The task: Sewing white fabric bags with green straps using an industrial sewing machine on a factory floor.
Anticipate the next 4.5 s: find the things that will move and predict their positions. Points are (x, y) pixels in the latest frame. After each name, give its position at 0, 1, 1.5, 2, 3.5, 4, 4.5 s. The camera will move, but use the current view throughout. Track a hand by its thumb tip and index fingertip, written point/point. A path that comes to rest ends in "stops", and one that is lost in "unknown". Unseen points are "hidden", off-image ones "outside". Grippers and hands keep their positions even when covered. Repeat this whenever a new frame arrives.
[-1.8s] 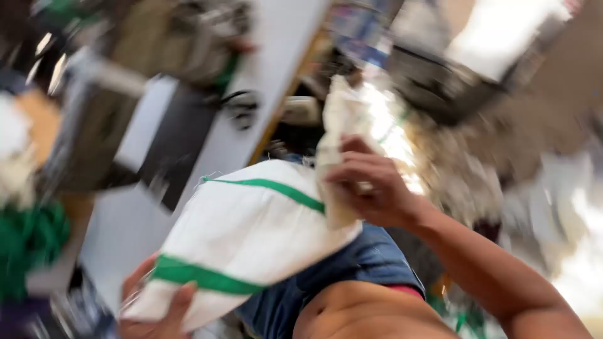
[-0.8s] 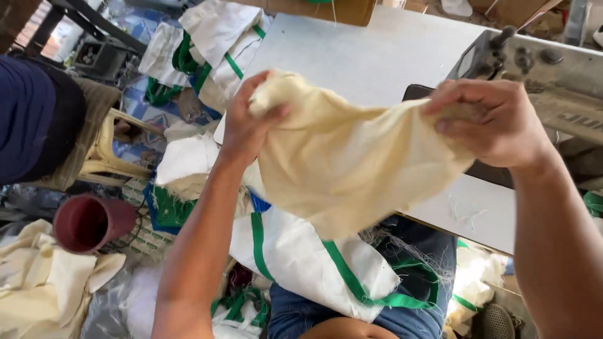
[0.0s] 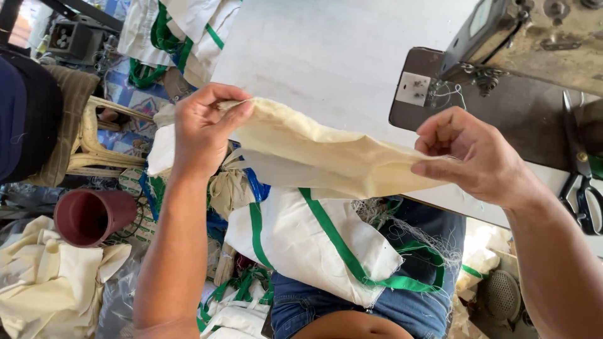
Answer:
cream fabric piece: (325, 155) (294, 113) (273, 165) (310, 97) (309, 94) (307, 88) (303, 89)
left hand: (250, 106)/(247, 100) (46, 87)/(39, 78) (165, 10)/(165, 0) (276, 17)/(268, 24) unknown
right hand: (416, 171)/(420, 145) (412, 105)/(419, 103) (385, 156)/(394, 166) (401, 117)/(406, 127) (350, 204)/(331, 174) (326, 150)/(334, 103) (329, 156)/(338, 109)

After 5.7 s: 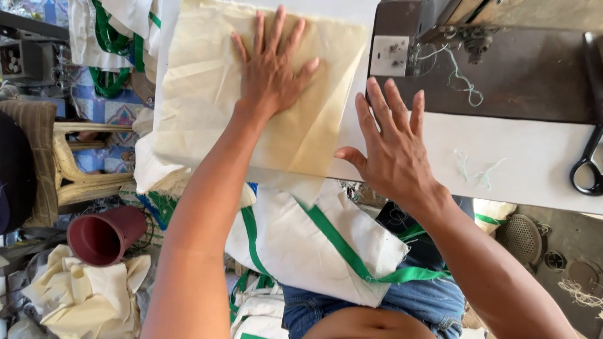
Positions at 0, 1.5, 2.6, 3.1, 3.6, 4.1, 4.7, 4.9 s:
cream fabric piece: (259, 94) (254, 140) (254, 140) (313, 92) outside outside (351, 161) (357, 151)
white bag with green straps: (311, 243) (119, 317) (263, 100) (241, 63) (259, 109) (271, 98) (264, 83) (262, 91)
left hand: (315, 59)/(302, 18) outside (194, 14)/(173, 10) (276, 21)/outside (288, 161)/(338, 116) (305, 103)/(286, 38) (317, 93)/(304, 42) (342, 139)/(340, 127)
right hand: (338, 155)/(360, 100) (287, 325)/(278, 281) (328, 141)/(326, 132) (312, 178)/(314, 148) (338, 196)/(348, 152) (310, 234)/(327, 163) (376, 152)/(381, 140) (368, 160)/(372, 137)

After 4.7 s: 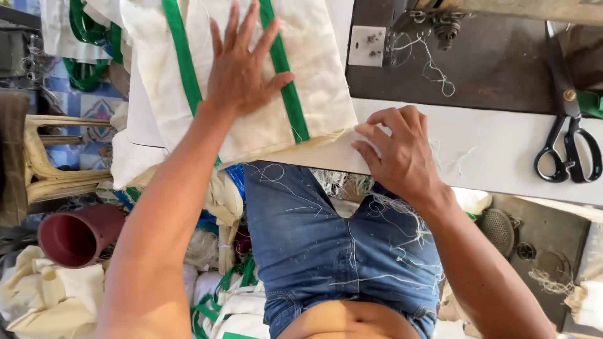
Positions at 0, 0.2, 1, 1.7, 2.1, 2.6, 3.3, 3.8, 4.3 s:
cream fabric piece: (325, 141) (333, 134) (338, 134) (338, 145) outside outside (281, 152) (267, 147) (250, 142)
white bag with green straps: (240, 66) (239, 75) (244, 76) (239, 79) (228, 77) (227, 79) (226, 74) (261, 87) (243, 77)
left hand: (296, 80)/(283, 29) (322, 128)/(319, 116) (326, 127)/(322, 128) (324, 146)/(328, 137) (315, 156)/(314, 150) (310, 164)/(313, 150) (309, 164)/(312, 148) (178, 65)/(165, 58) (128, 13)/(128, 19)
right hand: (354, 141)/(359, 128) (346, 148)/(350, 125) (345, 156)/(348, 132) (341, 155)/(352, 138) (284, 9)/outside (279, 1)/(287, 1) outside outside outside

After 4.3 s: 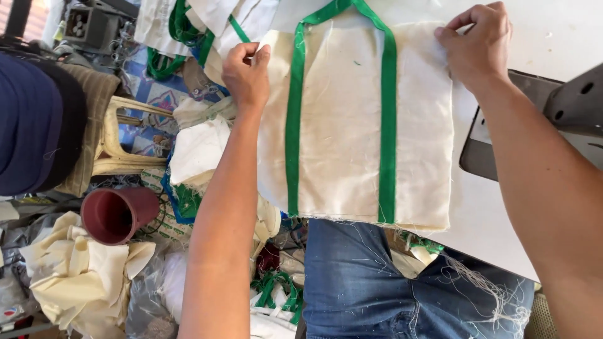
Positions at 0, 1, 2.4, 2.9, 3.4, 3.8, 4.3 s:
cream fabric piece: (419, 229) (407, 230) hidden hidden hidden (356, 189) (353, 187)
white bag with green straps: (347, 122) (344, 122) (347, 124) (359, 117) (354, 127) (359, 133) (382, 168)
left hand: (264, 46)/(260, 50) (275, 47)/(254, 43) (341, 77)/(317, 41) (396, 127)/(386, 72) unknown
right hand: (442, 30)/(452, 33) (440, 32)/(454, 34) (418, 41)/(436, 26) unknown

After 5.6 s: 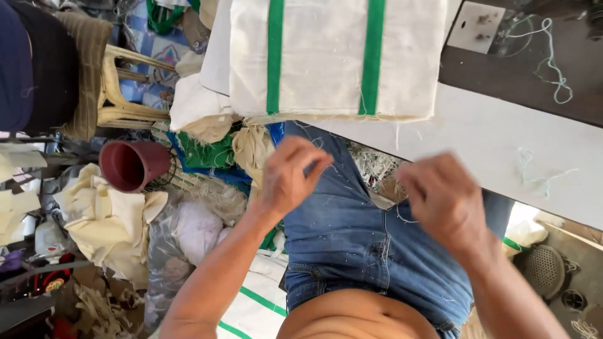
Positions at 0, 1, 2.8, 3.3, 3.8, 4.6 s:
white bag with green straps: (330, 52) (305, 17) (283, 26) (296, 23) (315, 19) (350, 49)
left hand: (331, 158)/(329, 156) (327, 120)/(323, 115) (313, 107)/(319, 109) (360, 92)/(352, 52) (368, 111)/(371, 60) unknown
right hand: (392, 178)/(393, 174) outside unknown

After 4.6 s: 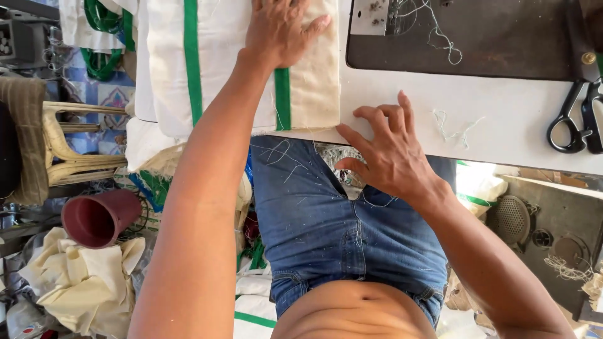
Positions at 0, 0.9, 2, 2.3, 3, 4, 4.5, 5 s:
white bag with green straps: (240, 52) (235, 33) (249, 46) (245, 53) (244, 50) (252, 60) (245, 47) (252, 39)
right hand: (336, 165)/(341, 127) (320, 178)/(323, 125) (334, 101)/(338, 44) (332, 102)/(342, 51) (332, 105)/(340, 52) (331, 101)/(348, 66) (331, 98)/(345, 57) (344, 107)/(350, 51)

